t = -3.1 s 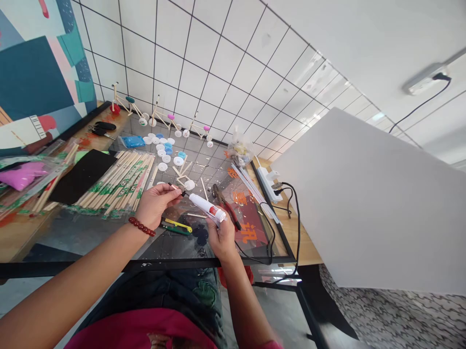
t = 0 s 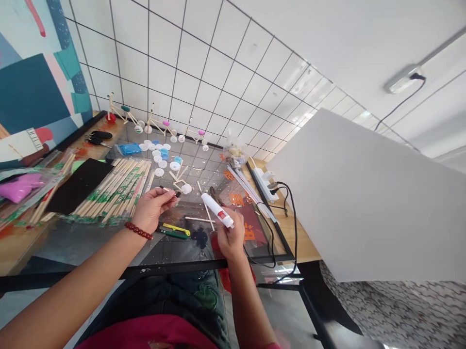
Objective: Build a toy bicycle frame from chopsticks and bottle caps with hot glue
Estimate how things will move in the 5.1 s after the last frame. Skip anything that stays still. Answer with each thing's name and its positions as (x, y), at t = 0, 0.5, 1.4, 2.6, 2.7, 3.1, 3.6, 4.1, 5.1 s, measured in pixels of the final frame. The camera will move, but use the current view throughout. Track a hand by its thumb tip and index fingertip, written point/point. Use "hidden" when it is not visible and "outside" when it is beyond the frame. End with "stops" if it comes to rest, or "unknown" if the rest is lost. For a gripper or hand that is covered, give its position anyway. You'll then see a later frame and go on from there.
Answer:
white hot glue gun: (218, 210) (250, 196) stops
short black-tipped handlebar stick: (169, 191) (170, 192) (178, 197) (180, 199) (180, 197) (180, 199) (188, 206) (198, 201) (196, 203)
left hand: (177, 192)/(169, 195) (177, 193)/(171, 195) (187, 199)/(179, 202) (189, 201)/(179, 202) (187, 200)/(179, 201) (186, 199)/(181, 201) (192, 209)/(188, 213) (195, 212)/(193, 207) (192, 206)/(189, 207)
right hand: (219, 221)/(219, 211) (246, 201)/(249, 196) (192, 207)/(184, 205) (192, 213)/(178, 204) (194, 212)/(181, 200) (197, 202)/(191, 199) (192, 209)/(189, 204) (201, 200)/(201, 204) (197, 204)/(197, 203)

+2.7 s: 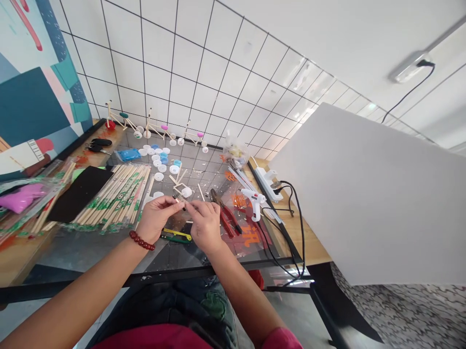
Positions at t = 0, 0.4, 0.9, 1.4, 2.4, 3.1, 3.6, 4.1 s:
short black-tipped handlebar stick: (180, 202) (180, 203) (188, 210) (198, 205) stops
left hand: (187, 204)/(179, 206) (186, 204)/(181, 205) (192, 214)/(189, 217) (195, 217)/(193, 212) (192, 211)/(189, 211) (191, 209)/(188, 213) (194, 214)/(191, 206) (192, 209)/(189, 208)
right hand: (195, 216)/(182, 204) (198, 206)/(191, 203) (192, 213)/(189, 208) (201, 204)/(201, 208) (197, 208)/(197, 207) (196, 208)/(196, 209) (201, 204)/(202, 208) (198, 206)/(198, 207)

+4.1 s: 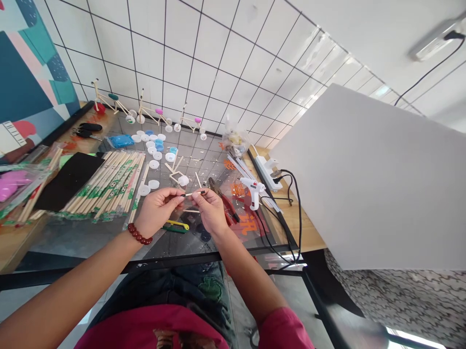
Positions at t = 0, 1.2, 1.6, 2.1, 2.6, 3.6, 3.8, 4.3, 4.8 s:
short black-tipped handlebar stick: (191, 195) (187, 192) (188, 191) (190, 197) (184, 206) (174, 197) (173, 197) (168, 195) (168, 209)
left hand: (187, 198)/(184, 196) (177, 187)/(177, 192) (184, 195)/(184, 189) (186, 201)/(186, 192) (178, 203)/(182, 206) (168, 195)/(174, 196) (168, 196)/(175, 195) (165, 197)/(172, 198) (160, 187)/(163, 177)
right hand: (194, 194)/(194, 195) (195, 194)/(194, 193) (195, 194)/(195, 195) (198, 197)/(196, 202) (192, 203)/(189, 204) (191, 202)/(192, 185) (193, 200)/(191, 187) (178, 184)/(184, 177) (182, 177)/(183, 177)

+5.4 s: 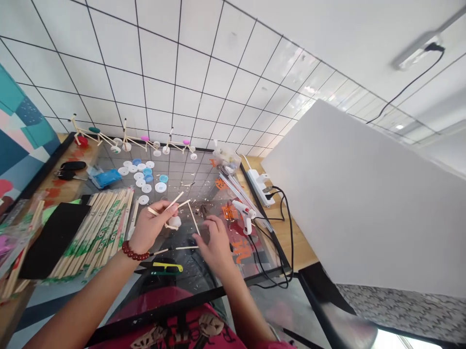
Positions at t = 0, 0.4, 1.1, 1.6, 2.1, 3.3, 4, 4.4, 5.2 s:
chopstick bicycle frame with white wheel: (169, 211) (178, 215) (168, 227) (177, 237) (184, 237) (186, 238) (186, 239) (189, 238) (184, 242)
red-handled pliers: (206, 215) (211, 224) (215, 225) (216, 238) (215, 238) (213, 237) (213, 238) (210, 235) (207, 235)
left hand: (179, 205)/(178, 208) (190, 207)/(189, 211) (185, 211)/(182, 213) (189, 220)/(189, 216) (191, 221)/(193, 215) (192, 223)/(195, 216) (191, 224)/(194, 217) (191, 224)/(194, 218) (189, 227)/(191, 220)
right hand: (197, 234)/(200, 225) (213, 238)/(215, 235) (214, 238)/(210, 236) (213, 254)/(206, 241) (211, 253)/(206, 240) (207, 251)/(206, 249) (205, 246)/(209, 245) stops

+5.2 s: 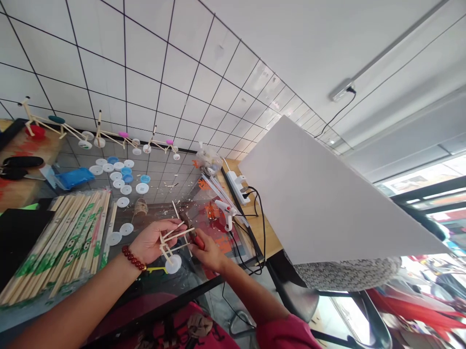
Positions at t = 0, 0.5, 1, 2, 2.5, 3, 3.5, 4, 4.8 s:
chopstick bicycle frame with white wheel: (171, 244) (168, 245) (164, 239) (168, 202) (169, 188) (176, 188) (179, 186) (167, 188) (155, 217)
red-handled pliers: (194, 235) (193, 237) (190, 235) (184, 213) (182, 203) (197, 206) (202, 239) (201, 235) (210, 240)

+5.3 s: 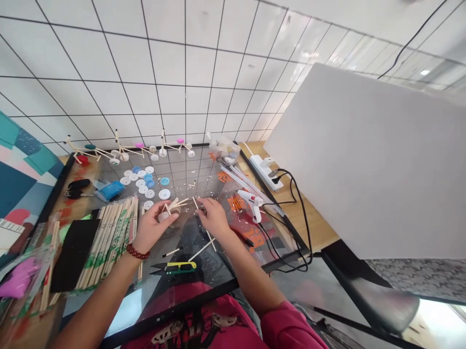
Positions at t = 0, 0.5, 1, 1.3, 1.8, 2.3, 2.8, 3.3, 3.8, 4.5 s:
chopstick bicycle frame with white wheel: (170, 208) (173, 207) (175, 213) (171, 212) (172, 214) (142, 199) (105, 191) (117, 155) (123, 153) (125, 154)
left hand: (177, 214)/(171, 203) (170, 212)/(172, 203) (180, 226)/(174, 205) (177, 221)/(169, 202) (176, 222)/(175, 210) (150, 206)/(149, 199) (118, 200)/(109, 188) (126, 164)/(120, 153) (131, 163)/(123, 154) (130, 162)/(122, 154)
right hand: (196, 212)/(192, 205) (196, 211)/(195, 201) (194, 212)/(192, 208) (196, 215)/(195, 205) (195, 210)/(192, 211) (191, 218)/(188, 214) (185, 225)/(181, 225) (183, 226)/(180, 228) (182, 231)/(179, 232) (182, 231)/(179, 232)

